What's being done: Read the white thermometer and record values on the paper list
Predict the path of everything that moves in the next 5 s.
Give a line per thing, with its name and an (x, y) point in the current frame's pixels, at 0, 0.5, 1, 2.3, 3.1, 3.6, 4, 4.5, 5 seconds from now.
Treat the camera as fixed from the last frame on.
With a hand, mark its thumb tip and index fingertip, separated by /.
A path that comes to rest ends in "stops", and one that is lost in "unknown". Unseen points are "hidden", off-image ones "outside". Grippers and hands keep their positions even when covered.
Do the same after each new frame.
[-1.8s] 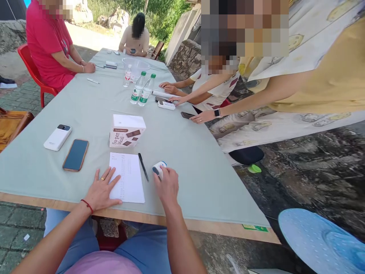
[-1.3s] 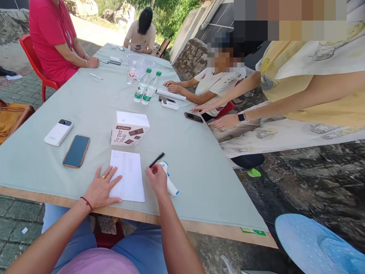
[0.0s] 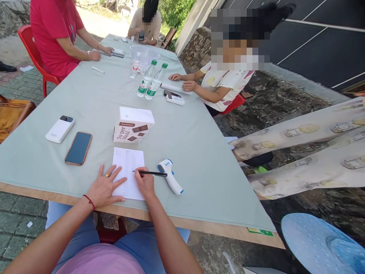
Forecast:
white and blue infrared thermometer: (171, 177) (171, 177) (171, 177) (171, 177) (171, 177) (165, 170) (136, 168) (145, 180) (184, 167)
black pen: (151, 173) (151, 173) (151, 173) (153, 173) (140, 166) (165, 164) stops
white Super Meal box with chocolate pictures: (133, 126) (133, 126) (133, 126) (133, 126) (133, 126) (133, 126) (131, 130) (129, 136) (133, 143)
right hand: (137, 171)/(136, 171) (137, 171)/(136, 172) (137, 171)/(136, 172) (139, 171)/(139, 172) (137, 175)/(138, 173) (163, 176)/(168, 169) (133, 171)/(134, 161) (138, 180)/(138, 183) (165, 166)/(163, 162)

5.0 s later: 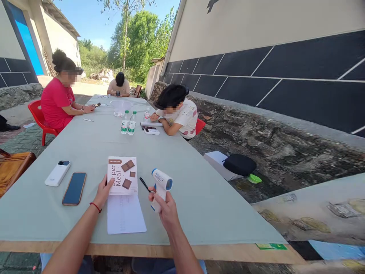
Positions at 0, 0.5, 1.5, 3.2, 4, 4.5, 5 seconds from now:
white and blue infrared thermometer: (161, 189) (134, 192) (132, 183) (133, 196) (157, 204) (148, 203) (147, 205)
white Super Meal box with chocolate pictures: (123, 176) (122, 177) (123, 177) (123, 174) (125, 177) (125, 177) (116, 158)
left hand: (114, 178)/(114, 174) (116, 183)/(112, 174) (117, 184)/(113, 175) (116, 184)/(111, 173) (119, 187)/(114, 177) (117, 186)/(112, 174) (110, 167)/(101, 158)
right hand: (154, 192)/(153, 190) (126, 192)/(128, 195) (126, 186)/(125, 189) (124, 204)/(124, 204) (151, 202)/(149, 201) (147, 211)/(149, 206) (147, 210)/(151, 206)

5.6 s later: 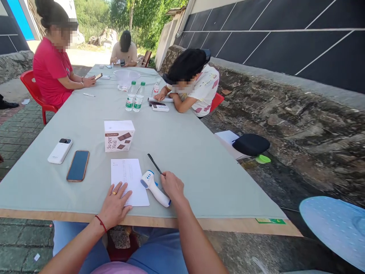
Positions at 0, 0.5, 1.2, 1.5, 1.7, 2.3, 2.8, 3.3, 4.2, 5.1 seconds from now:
black pen: (156, 165) (152, 189) (150, 180) (147, 181) (146, 181) (146, 182) (146, 182) (147, 183) (149, 184) (129, 183)
left hand: (131, 207)/(132, 193) (131, 206)/(133, 193) (132, 207)/(136, 195) (133, 208)/(135, 196) (133, 208)/(136, 196) (134, 208)/(136, 196) (133, 208)/(136, 196) (133, 208)/(136, 196) (133, 208)/(136, 196) (119, 188)/(118, 182)
right hand: (164, 175)/(161, 176) (137, 186)/(135, 185) (136, 181)/(135, 182) (135, 182)/(134, 183) (135, 182)/(134, 183) (135, 182)/(134, 183) (135, 182)/(135, 184) (136, 182)/(135, 183) (137, 181)/(136, 183) (136, 189)/(135, 190)

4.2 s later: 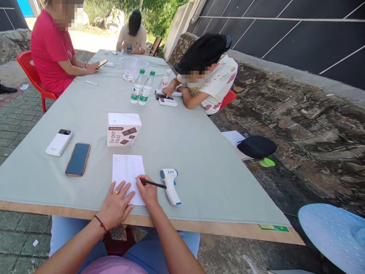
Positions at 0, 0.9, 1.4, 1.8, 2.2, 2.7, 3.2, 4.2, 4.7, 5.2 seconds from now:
white and blue infrared thermometer: (170, 186) (170, 186) (169, 179) (164, 176) (154, 177) (134, 175) (133, 170) (132, 168) (132, 171) (142, 178)
black pen: (152, 183) (130, 180) (147, 179) stops
white Super Meal box with chocolate pictures: (124, 129) (124, 129) (120, 130) (121, 133) (121, 136) (124, 144) stops
left hand: (132, 205)/(136, 193) (119, 184)/(118, 178) (115, 143)/(105, 132) unknown
right hand: (138, 178)/(136, 179) (137, 185)/(135, 187) (161, 181)/(171, 178) (157, 176)/(159, 179) (142, 166)/(143, 173) (128, 169)/(130, 175) (126, 168)/(127, 174) (125, 167)/(126, 173) (124, 172)/(125, 176) (125, 180)/(126, 181)

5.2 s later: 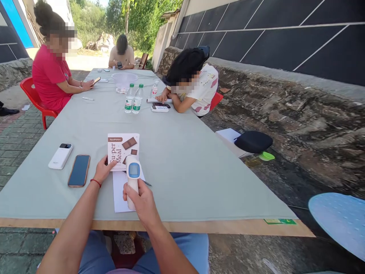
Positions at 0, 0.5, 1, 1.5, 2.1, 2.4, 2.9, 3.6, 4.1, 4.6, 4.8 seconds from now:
white and blue infrared thermometer: (133, 179) (140, 183) (151, 185) (171, 174) (175, 182) stops
black pen: (147, 183) (147, 183) (147, 183) (147, 183) (134, 180) (168, 180) (153, 186) (148, 186) stops
left hand: (117, 160)/(115, 156) (117, 160)/(115, 156) (117, 160)/(115, 155) (118, 161)/(114, 156) (119, 157)/(113, 149) (117, 172)/(111, 160) (134, 204)/(134, 194) stops
right hand: (125, 186)/(126, 187) (129, 193)/(130, 192) (140, 191)/(140, 190) (171, 182)/(174, 176) (144, 185)/(142, 185) (154, 182)/(156, 183) (142, 185)/(141, 185) (141, 187)/(140, 188) stops

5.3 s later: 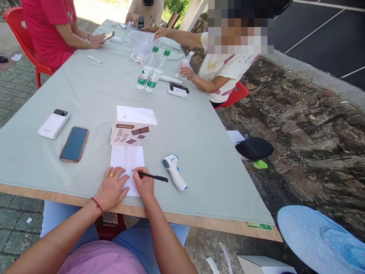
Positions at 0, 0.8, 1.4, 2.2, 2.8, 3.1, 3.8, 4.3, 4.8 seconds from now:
black pen: (151, 176) (150, 176) (151, 175) (151, 176) (152, 176) (152, 176) (152, 176) (153, 176) (158, 168)
right hand: (136, 171)/(134, 172) (136, 172)/(134, 173) (136, 171)/(135, 172) (137, 172)/(135, 173) (138, 171)/(137, 172) (138, 171)/(136, 172) (138, 172)/(137, 172) (138, 171)/(137, 172) (146, 172)/(142, 175)

